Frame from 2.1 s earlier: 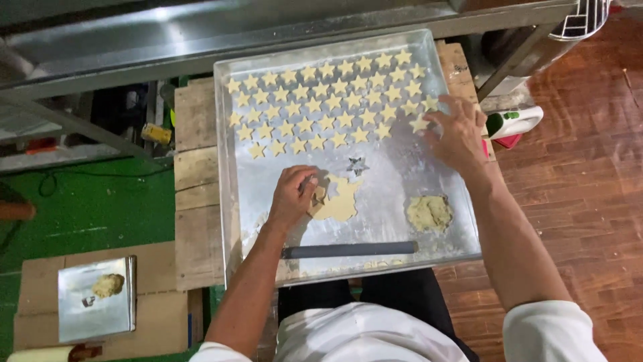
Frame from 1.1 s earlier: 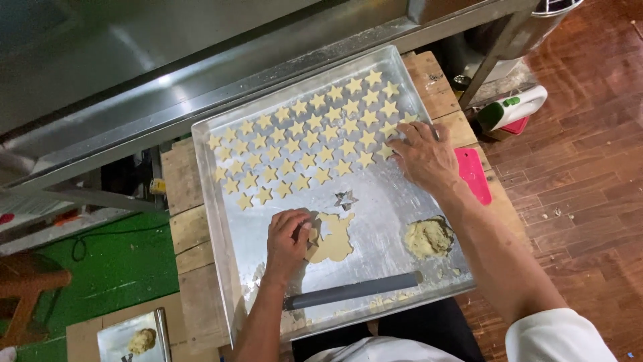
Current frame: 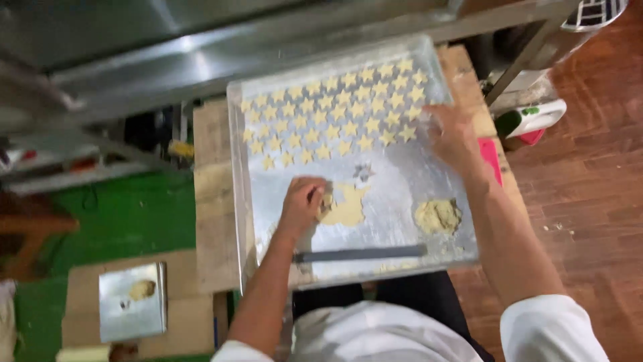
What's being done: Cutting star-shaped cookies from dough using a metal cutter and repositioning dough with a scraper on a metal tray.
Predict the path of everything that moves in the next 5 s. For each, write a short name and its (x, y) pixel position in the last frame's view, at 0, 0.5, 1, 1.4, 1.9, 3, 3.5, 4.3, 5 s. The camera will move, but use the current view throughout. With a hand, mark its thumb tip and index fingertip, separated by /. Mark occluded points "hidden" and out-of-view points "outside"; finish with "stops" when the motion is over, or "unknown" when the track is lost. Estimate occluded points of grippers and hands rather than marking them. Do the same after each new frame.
metal star cookie cutter: (364, 172) (364, 172) (364, 171) (364, 171) (364, 174) (348, 198) stops
left hand: (323, 187)/(325, 186) (325, 208)/(333, 196) (331, 215)/(336, 201) (342, 217)/(344, 199) (343, 217)/(345, 202) (348, 211)/(342, 203) (347, 208)/(341, 201) (346, 208)/(344, 200) (346, 210)/(347, 201)
right hand: (433, 130)/(425, 111) (376, 185)/(368, 165) (378, 178)/(370, 168) (376, 175)/(373, 170) (376, 177)/(368, 172) (353, 206)/(349, 186) (352, 206)/(350, 186) (363, 202)/(362, 195) (360, 194)/(358, 192)

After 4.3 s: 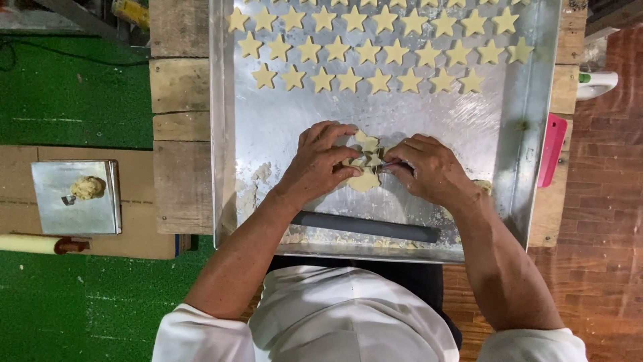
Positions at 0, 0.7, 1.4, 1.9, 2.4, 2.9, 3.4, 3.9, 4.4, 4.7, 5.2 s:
dark gray rolling pin: (366, 226) (366, 226) (366, 226) (366, 226) (366, 226) (366, 226) (366, 226) (357, 218) (367, 174) stops
left hand: (362, 170)/(359, 157) (361, 171)/(363, 158) (344, 185)/(356, 157) (344, 186)/(355, 160) (350, 180)/(356, 164) (353, 162)/(354, 164) (354, 160)/(356, 160) (317, 223)/(315, 209) (331, 181)/(331, 163) (335, 177)/(325, 163) (338, 169)/(319, 162)
right hand: (385, 167)/(388, 160) (388, 159)/(385, 157) (375, 165)/(375, 155) (376, 168)/(376, 170) (371, 163)/(374, 170) (373, 169)/(372, 166) (409, 146)/(406, 144) (391, 235)/(392, 215) (406, 186)/(404, 172) (406, 183)/(406, 175) (405, 180)/(407, 171)

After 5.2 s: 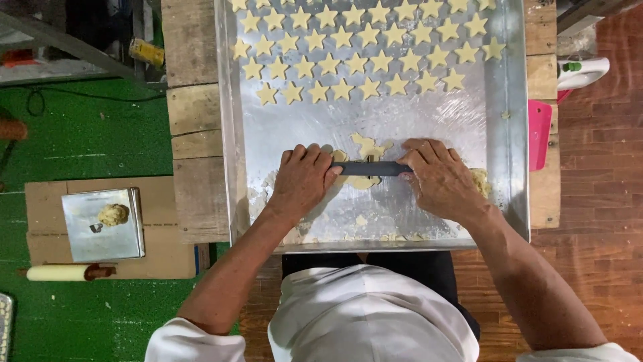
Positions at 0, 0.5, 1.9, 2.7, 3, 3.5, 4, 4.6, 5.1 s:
metal star cookie cutter: (370, 161) (370, 161) (370, 161) (370, 161) (370, 161) (366, 168) (387, 176) (374, 200) (374, 200)
dark gray rolling pin: (370, 168) (368, 160) (365, 154) (367, 169) (367, 180) (364, 206) stops
flat sheet of dough: (362, 159) (362, 159) (362, 159) (362, 159) (362, 159) (362, 159) (349, 172) (359, 164) (361, 168)
left hand: (340, 169)/(323, 166) (340, 153)/(324, 156) (334, 136)/(333, 111) (347, 180)/(333, 164) (344, 201)/(334, 187) (331, 189)/(329, 185) (328, 188)/(328, 185) (342, 158)/(355, 149) (348, 166)/(359, 158)
right hand: (404, 174)/(405, 166) (402, 145)/(393, 124) (400, 131)/(393, 107) (398, 168)/(397, 137) (393, 184)/(394, 151) (369, 179)/(369, 154) (385, 186)/(381, 165) (378, 150)/(376, 143) (379, 153)/(379, 151)

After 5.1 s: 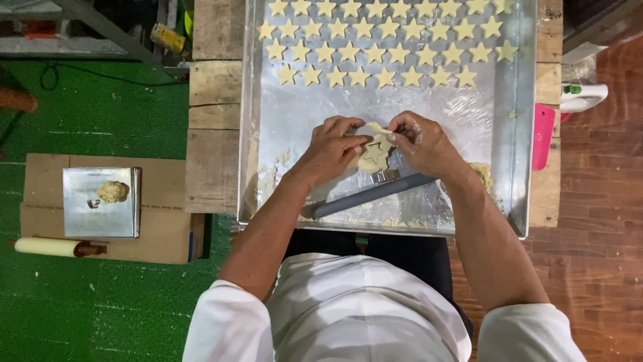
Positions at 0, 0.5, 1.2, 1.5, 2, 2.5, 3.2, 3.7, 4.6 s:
flat sheet of dough: (373, 150) (368, 172) (357, 172) (357, 173) (359, 172) (361, 171) (366, 173) stops
star-shaped dough cookie: (375, 154) (375, 154) (375, 154) (379, 151) (388, 152) (477, 116) (477, 116) (512, 106) (531, 71)
left hand: (360, 148)/(371, 142) (359, 166)/(364, 167) (352, 153)/(363, 149) (352, 152)/(363, 149) (355, 152)/(362, 149) (356, 150)/(364, 150) (358, 149)/(365, 149) (358, 151)/(366, 151) (359, 154)/(366, 153)
right hand: (392, 137)/(392, 134) (391, 135)/(383, 134) (377, 156)/(375, 147) (375, 156)/(377, 146) (377, 155)/(376, 149) (422, 136)/(419, 120) (452, 121)/(454, 118) (450, 125)/(453, 125) (490, 89)/(490, 89)

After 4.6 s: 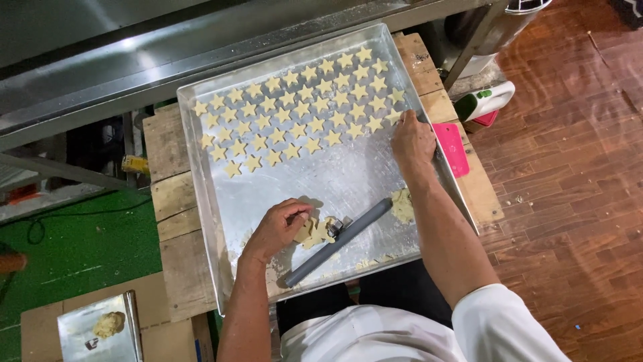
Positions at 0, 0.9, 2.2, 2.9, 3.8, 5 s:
metal star cookie cutter: (337, 227) (337, 227) (339, 223) (358, 184) stops
flat sheet of dough: (314, 231) (314, 232) (324, 228) (311, 226) (298, 221) (302, 189)
left hand: (307, 215)/(314, 212) (307, 215)/(314, 212) (327, 241)/(324, 223) (306, 244)/(315, 220) (290, 232)/(290, 209) (293, 192)/(295, 179)
right hand: (398, 125)/(400, 125) (400, 124)/(402, 119) (340, 236)/(331, 219) (363, 190)/(351, 176) (309, 227)/(287, 203) (300, 197)/(297, 182)

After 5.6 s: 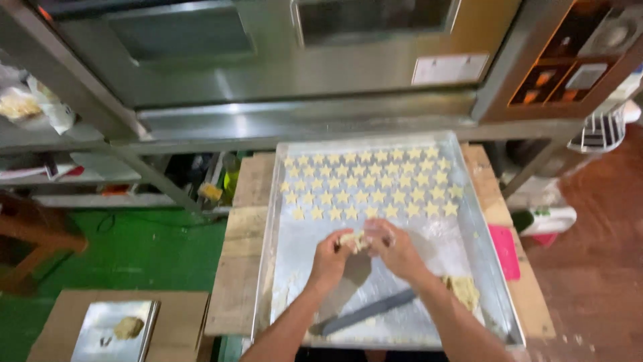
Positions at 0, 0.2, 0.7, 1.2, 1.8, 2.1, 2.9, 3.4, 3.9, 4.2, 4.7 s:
flat sheet of dough: (354, 241) (346, 239) (335, 242) (342, 247) hidden hidden hidden hidden hidden (414, 272) (369, 242)
small chunk of dough: hidden hidden hidden hidden hidden (474, 293) (473, 292) (486, 303) (528, 307) (443, 275) (373, 241)
left hand: (351, 245)/(351, 233) (343, 239)/(345, 229) (347, 240)/(341, 233) (355, 246)/(351, 243) (444, 314)/(463, 298) (443, 312)/(447, 312) (441, 312)/(445, 314) (448, 316)/(450, 315) (444, 321)/(467, 311) (420, 254)/(422, 238) (362, 237)/(357, 224)
right hand: (363, 239)/(363, 230) (406, 221)/(399, 216) (465, 296)/(460, 282) (461, 296)/(462, 288) (474, 305)/(463, 284) (480, 301)/(467, 284) (466, 304)/(469, 289) (489, 309)/(477, 297) (538, 307)/(521, 288) (453, 280)/(443, 252) (372, 246)/(366, 223)

